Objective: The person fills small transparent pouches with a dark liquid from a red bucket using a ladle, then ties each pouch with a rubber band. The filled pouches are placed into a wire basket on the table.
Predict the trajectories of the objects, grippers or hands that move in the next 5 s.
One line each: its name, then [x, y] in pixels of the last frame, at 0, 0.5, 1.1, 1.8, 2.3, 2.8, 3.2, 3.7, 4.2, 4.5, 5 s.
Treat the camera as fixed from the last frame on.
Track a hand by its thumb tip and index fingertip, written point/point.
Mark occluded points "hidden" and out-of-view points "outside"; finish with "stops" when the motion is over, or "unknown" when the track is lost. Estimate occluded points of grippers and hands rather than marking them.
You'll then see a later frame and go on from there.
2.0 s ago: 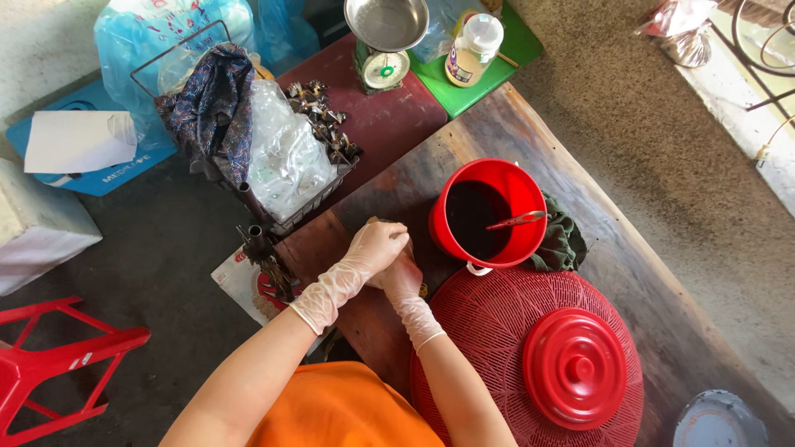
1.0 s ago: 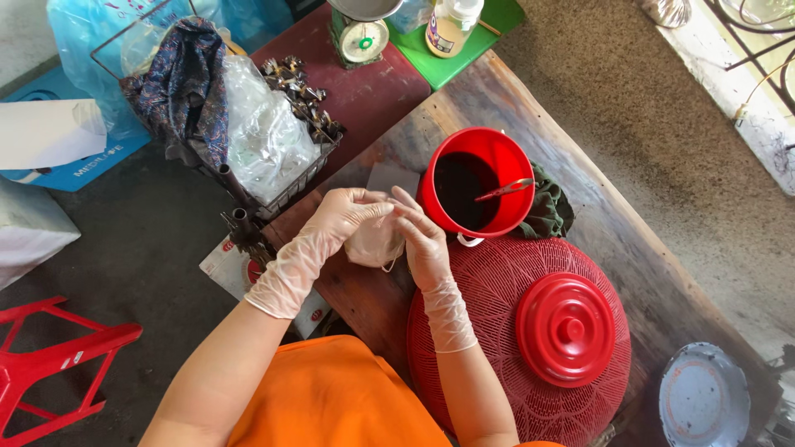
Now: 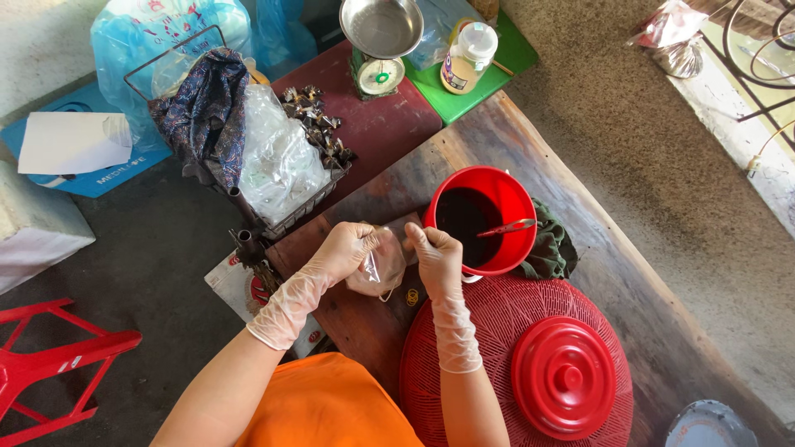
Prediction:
small transparent plastic pouch: [390, 243] [390, 242] [392, 236] [389, 236] [388, 269] [400, 285] [362, 269] [304, 240] [310, 254] [333, 264] [436, 286]
left hand: [386, 234]/[383, 251] [391, 226]/[380, 250] [385, 238]/[385, 238] [383, 227]/[381, 226] [389, 238]/[394, 235] [389, 244]/[387, 253] [368, 276]/[352, 266] [296, 229]/[294, 220] [296, 260]/[303, 261] [327, 267]/[336, 261] [425, 278]/[434, 273]
right hand: [408, 230]/[408, 244] [411, 232]/[408, 233] [403, 229]/[403, 228] [391, 233]/[393, 232] [402, 248]/[403, 242] [405, 253]/[404, 252] [381, 258]/[379, 254] [317, 244]/[313, 235] [317, 277]/[321, 268] [342, 269]/[355, 259] [441, 302]/[452, 276]

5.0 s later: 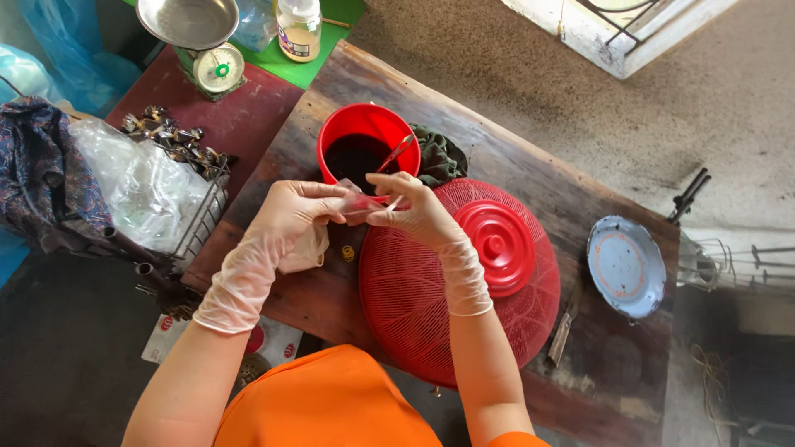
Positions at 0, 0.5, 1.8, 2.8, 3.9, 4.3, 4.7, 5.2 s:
small transparent plastic pouch: [358, 205] [359, 176] [291, 128] [315, 133] [348, 145] [368, 159] [370, 152] [368, 146]
small metal ladle: [393, 155] [393, 155] [375, 149] [386, 135] [417, 143] [420, 124] [417, 108] [415, 107]
left hand: [344, 201]/[351, 196] [334, 169]/[343, 156] [289, 131]/[291, 119] [321, 142]/[323, 130] [348, 158]/[354, 142] [373, 170]/[373, 156] [373, 164]/[374, 148] [371, 158]/[371, 142]
right hand: [367, 215]/[367, 191] [367, 199]/[362, 193] [377, 158]/[383, 160] [402, 166]/[402, 153] [477, 151]/[467, 147] [484, 145]/[476, 137] [451, 163]/[455, 141] [455, 175]/[459, 157]

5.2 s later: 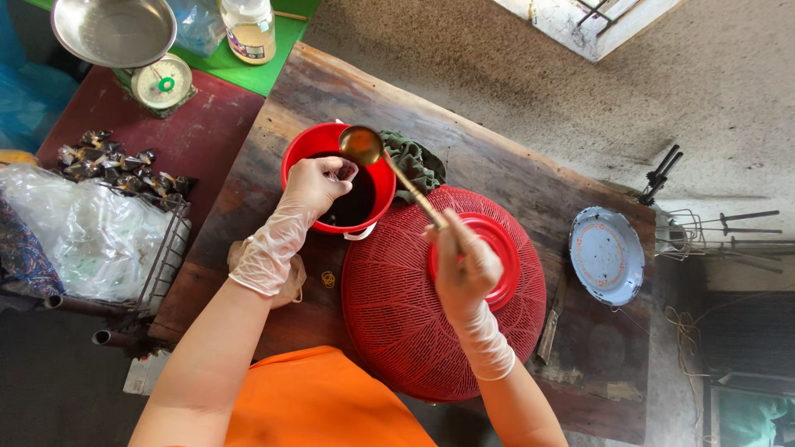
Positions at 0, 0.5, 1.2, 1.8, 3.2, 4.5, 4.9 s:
small transparent plastic pouch: [344, 173] [324, 169] [328, 173] [352, 189] [355, 195] [364, 201] [358, 188]
small metal ladle: [397, 175] [379, 192] [381, 192] [379, 153] stops
left hand: [348, 186]/[347, 167] [329, 185]/[329, 162] [333, 189]/[331, 164] [345, 187]/[345, 180] [345, 187]/[344, 181] [367, 207]/[358, 201] [353, 171]/[341, 169]
right hand: [444, 225]/[448, 208] [391, 210]/[391, 198] [386, 202]/[390, 191] [367, 185]/[362, 186] [372, 187]/[374, 189] [373, 184]/[374, 178] [368, 187]/[371, 182]

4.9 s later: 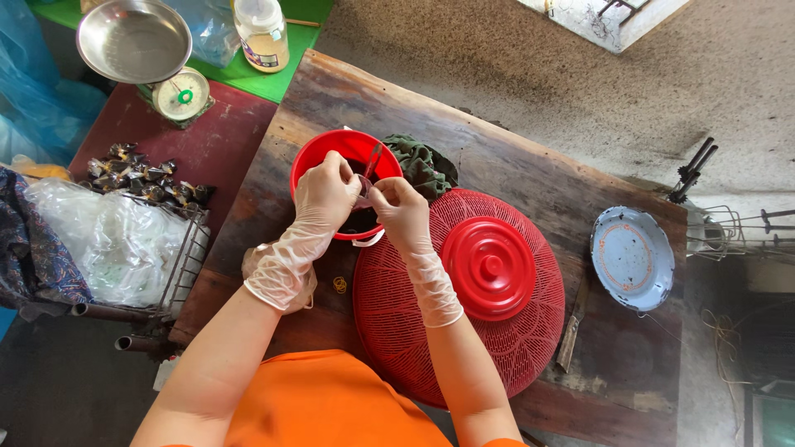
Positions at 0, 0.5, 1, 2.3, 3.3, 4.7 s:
small transparent plastic pouch: [363, 195] [362, 212] [367, 207] [368, 193] [359, 184] [366, 191]
left hand: [357, 177]/[345, 176] [355, 202]/[361, 195] [370, 194]/[367, 185] [361, 168]/[355, 169] [349, 164]/[343, 171] [373, 172]/[371, 167]
right hand: [373, 194]/[375, 188] [377, 201]/[376, 197] [382, 199]/[387, 187] [385, 189]/[386, 177] [361, 180]/[361, 189] [372, 186]/[375, 163]

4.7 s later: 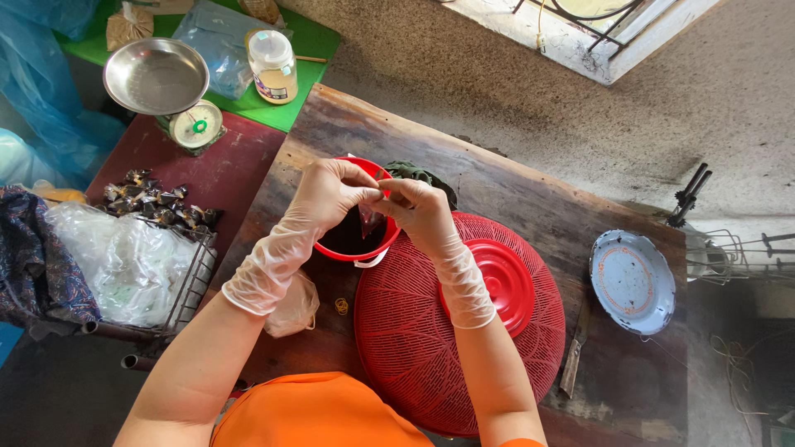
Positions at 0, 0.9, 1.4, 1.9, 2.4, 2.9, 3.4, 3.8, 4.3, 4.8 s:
small transparent plastic pouch: [370, 212] [369, 209] [375, 194] [394, 189] [404, 212] [371, 221] [405, 184] [382, 195] stops
left hand: [377, 194]/[375, 189] [381, 198]/[383, 189] [382, 179]/[378, 172] [404, 172]/[408, 175] [419, 191]/[421, 191] [392, 213]/[395, 208] [401, 191]/[403, 187] [396, 181]/[392, 174] [390, 175]/[390, 170] [374, 178]/[370, 176]
right hand: [376, 207]/[378, 185] [376, 183]/[380, 176] [382, 194]/[398, 161] [410, 185]/[412, 180] [406, 183]/[389, 202] [403, 207]/[384, 186] [423, 189]/[422, 185] [411, 184]/[410, 169] [404, 179]/[404, 173] [399, 188]/[399, 179]

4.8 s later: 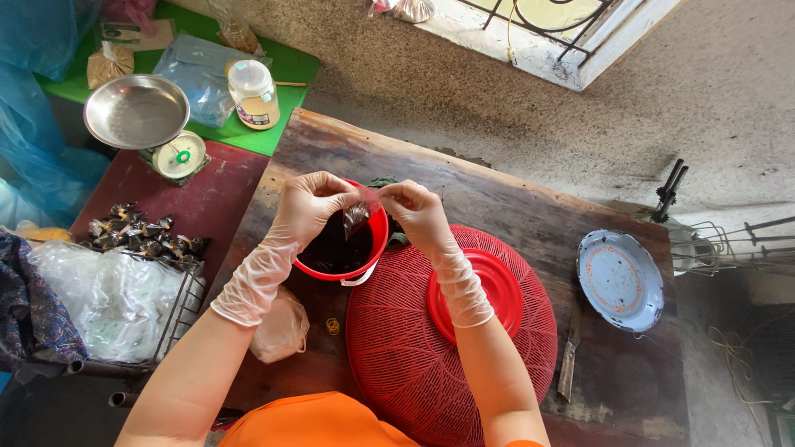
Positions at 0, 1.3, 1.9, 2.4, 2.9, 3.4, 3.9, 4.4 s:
small transparent plastic pouch: [358, 212] [352, 223] [347, 234] [353, 231] [353, 229] [362, 226] [363, 223] [365, 218]
left hand: [355, 196]/[351, 194] [359, 210]/[349, 205] [356, 224]/[354, 216] [351, 233]/[342, 222] [346, 222]/[335, 212] [359, 216]/[357, 206] [366, 210]/[364, 202] [364, 197]/[356, 165]
right hand: [380, 204]/[380, 196] [364, 212]/[365, 203] [365, 219]/[370, 213] [364, 223]/[369, 219] [370, 228]/[374, 224] [379, 226]/[383, 203] [368, 217]/[368, 204] [366, 208]/[364, 197]

